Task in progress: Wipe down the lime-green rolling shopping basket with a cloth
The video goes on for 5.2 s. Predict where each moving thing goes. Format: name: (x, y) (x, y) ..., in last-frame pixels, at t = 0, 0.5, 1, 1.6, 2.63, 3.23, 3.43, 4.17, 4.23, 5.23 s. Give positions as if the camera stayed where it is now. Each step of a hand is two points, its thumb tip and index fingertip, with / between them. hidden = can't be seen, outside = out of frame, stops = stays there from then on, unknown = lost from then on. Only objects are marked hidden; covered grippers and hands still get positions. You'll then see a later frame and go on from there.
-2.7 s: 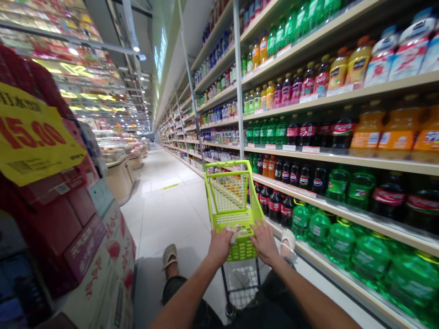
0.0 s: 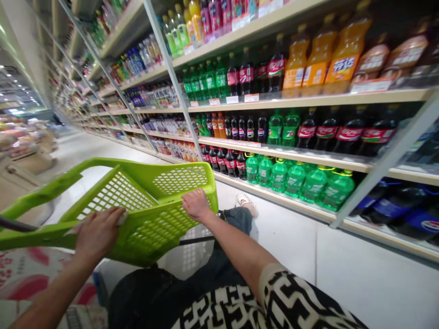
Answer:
lime-green rolling shopping basket: (130, 210) (137, 207) (141, 204) (147, 212) (153, 208) (151, 206) (150, 205) (153, 205) (152, 208) (157, 215)
small whitish cloth: (119, 218) (117, 212) (130, 209) (144, 206) (164, 202) (197, 182) (218, 174) (156, 201) (158, 199) outside
left hand: (105, 224)/(114, 210) (107, 218)/(120, 203) unknown
right hand: (181, 202)/(181, 199) (177, 203)/(179, 199) (184, 200)/(183, 197) (180, 202)/(175, 193) (171, 201)/(161, 194) (205, 184)/(195, 179) (219, 178)/(212, 172) (166, 202)/(150, 199) (170, 200)/(155, 196) (1, 193)/outside

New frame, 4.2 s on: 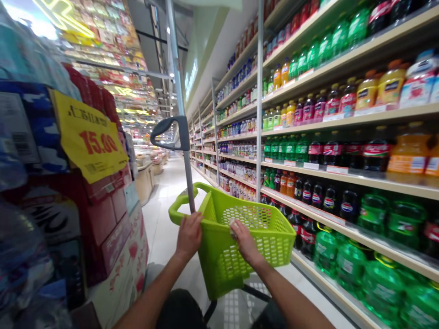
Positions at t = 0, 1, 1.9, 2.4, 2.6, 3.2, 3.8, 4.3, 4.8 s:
lime-green rolling shopping basket: (235, 235) (236, 244) (237, 236) (240, 235) (238, 231) stops
small whitish cloth: (233, 229) (186, 170) (193, 213) (197, 241) (202, 228) (237, 240) (234, 251) (233, 246) (253, 247)
left hand: (198, 225)/(203, 215) (177, 230)/(189, 213) (175, 232)/(186, 213) (180, 233)/(189, 213) (184, 233)/(189, 213) (236, 240)/(237, 239) (235, 245)/(236, 248) (219, 240)/(224, 226) (231, 242)/(235, 225)
right hand: (242, 235)/(233, 225) (188, 191)/(181, 187) unknown

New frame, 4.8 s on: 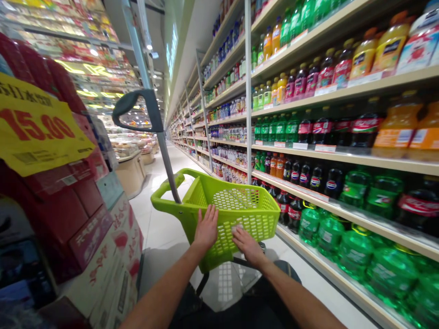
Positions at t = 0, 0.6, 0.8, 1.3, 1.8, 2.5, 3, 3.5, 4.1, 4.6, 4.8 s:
small whitish cloth: (237, 229) (245, 208) (249, 230) (256, 227) (273, 223) (254, 217) (237, 233) (228, 228) (211, 206) (190, 214) (187, 229)
left hand: (214, 227)/(218, 210) (228, 231)/(233, 215) (233, 233)/(239, 218) (243, 234)/(249, 219) (243, 238)/(249, 222) (224, 230)/(229, 213) (220, 235)/(226, 216) (208, 239)/(213, 220) (200, 238)/(204, 219) (178, 244)/(180, 222) (173, 246)/(174, 223)
right hand: (236, 238)/(230, 235) (249, 226)/(242, 221) (251, 235)/(245, 232) (259, 233)/(253, 229) (279, 232)/(269, 223) (255, 228)/(246, 222) (239, 235)/(232, 232) (230, 235)/(223, 231) (216, 222)/(208, 217) (192, 230)/(187, 226) (187, 240)/(182, 237)

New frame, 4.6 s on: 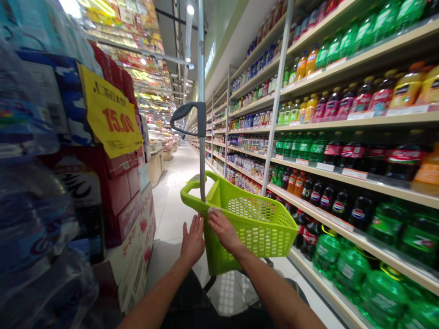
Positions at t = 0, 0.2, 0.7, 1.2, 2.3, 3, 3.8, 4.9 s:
lime-green rolling shopping basket: (240, 222) (241, 224) (242, 223) (240, 225) (240, 224) (239, 215) stops
small whitish cloth: (212, 213) (208, 227) (194, 201) (194, 178) (208, 191) (249, 210) (294, 218) (295, 237)
left hand: (199, 238)/(202, 218) (194, 239)/(197, 218) (188, 216)/(188, 198) (189, 211)/(194, 194) (195, 213)/(199, 197) (232, 220)/(233, 208) (242, 225)/(245, 213) (238, 231)/(244, 215)
right hand: (213, 229)/(208, 224) (207, 237)/(203, 233) (200, 220)/(194, 216) (200, 188)/(192, 185) (211, 202)/(205, 197) (250, 219)/(246, 213) (288, 224)/(283, 220) (300, 252)/(291, 236)

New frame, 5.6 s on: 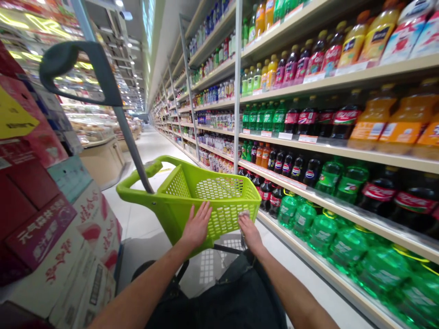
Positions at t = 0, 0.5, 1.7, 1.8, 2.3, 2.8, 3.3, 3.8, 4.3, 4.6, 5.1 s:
lime-green rolling shopping basket: (198, 201) (199, 200) (201, 204) (202, 203) (202, 204) (202, 207) (203, 207) (202, 207) (200, 213) (194, 215) (198, 207)
small whitish cloth: (244, 216) (232, 223) (201, 204) (200, 219) (189, 229) (174, 227) (153, 220) (128, 189) (119, 183) (99, 119) (167, 192)
left hand: (202, 226)/(211, 207) (202, 233)/(211, 214) (177, 238)/(184, 217) (175, 240)/(182, 218) (164, 243)/(171, 220) (150, 244)/(154, 220) (139, 239)/(141, 215) (125, 215)/(126, 190) (127, 214)/(130, 191) (124, 214)/(130, 190) (148, 212)/(154, 191)
right hand: (246, 224)/(236, 217) (235, 227)/(226, 224) (206, 217)/(198, 213) (203, 228)/(196, 225) (192, 233)/(184, 230) (174, 231)/(166, 228) (157, 229)/(149, 225) (140, 206)/(128, 204) (128, 184)/(113, 184) (118, 135)/(97, 128) (175, 198)/(167, 192)

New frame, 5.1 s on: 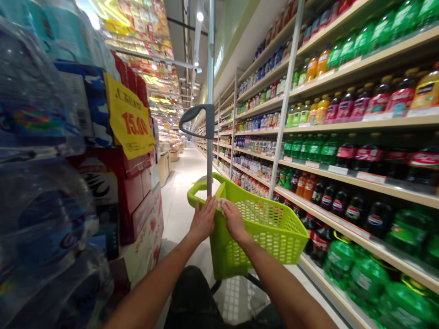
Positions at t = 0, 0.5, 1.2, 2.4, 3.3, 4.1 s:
small whitish cloth: (222, 205) (237, 213) (302, 231) (276, 221) (254, 219) (259, 220)
left hand: (209, 217)/(215, 201) (225, 224)/(231, 211) (230, 228)/(235, 213) (236, 230)/(242, 213) (240, 232)/(242, 214) (221, 223)/(227, 207)
right hand: (227, 211)/(222, 204) (241, 223)/(235, 215) (300, 238)/(293, 227) (282, 238)/(271, 224) (257, 231)/(251, 217) (261, 228)/(252, 215)

